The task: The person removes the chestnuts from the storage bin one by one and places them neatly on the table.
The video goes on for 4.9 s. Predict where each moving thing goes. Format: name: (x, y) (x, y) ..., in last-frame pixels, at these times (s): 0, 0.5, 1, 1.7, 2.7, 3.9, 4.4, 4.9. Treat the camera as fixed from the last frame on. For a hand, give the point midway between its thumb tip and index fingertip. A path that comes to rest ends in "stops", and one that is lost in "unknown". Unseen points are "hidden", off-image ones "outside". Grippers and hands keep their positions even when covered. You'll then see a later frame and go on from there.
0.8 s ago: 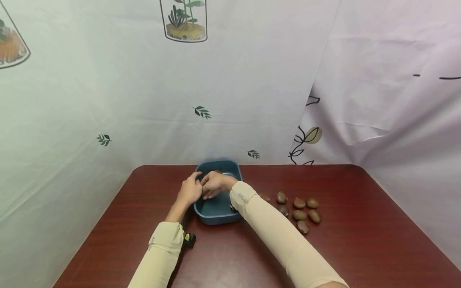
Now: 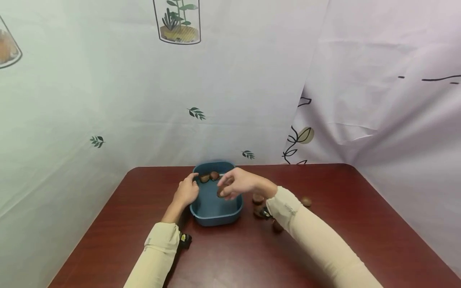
brown chestnut: (220, 192) (252, 208) (258, 218) (260, 226) stops
right hand: (215, 194) (244, 213) (253, 221) (255, 228) (233, 193) (200, 174) (198, 178) (196, 182)

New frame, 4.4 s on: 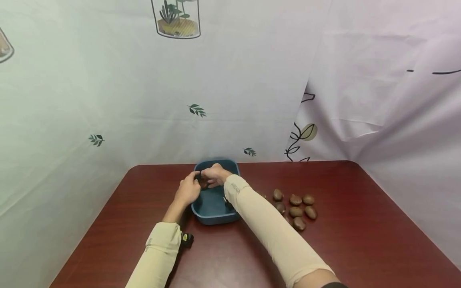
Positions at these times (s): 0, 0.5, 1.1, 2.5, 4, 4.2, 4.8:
brown chestnut: hidden hidden (204, 191) (264, 195) (315, 226) stops
brown chestnut: (204, 183) hidden hidden (204, 209) stops
right hand: (198, 177) (197, 181) (192, 187) (261, 197) (315, 219) (303, 210) (227, 198)

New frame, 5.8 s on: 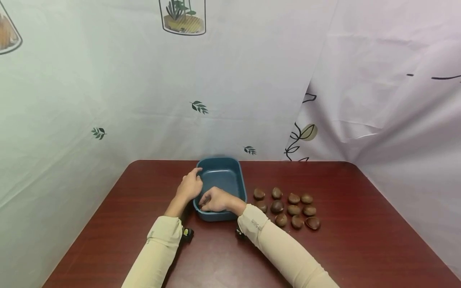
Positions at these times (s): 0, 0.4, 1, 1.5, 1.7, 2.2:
brown chestnut: (205, 205) (208, 205) (269, 202) (320, 211) (328, 215) (329, 222)
right hand: (196, 210) (199, 210) (263, 204) (318, 210) (326, 215) (329, 220)

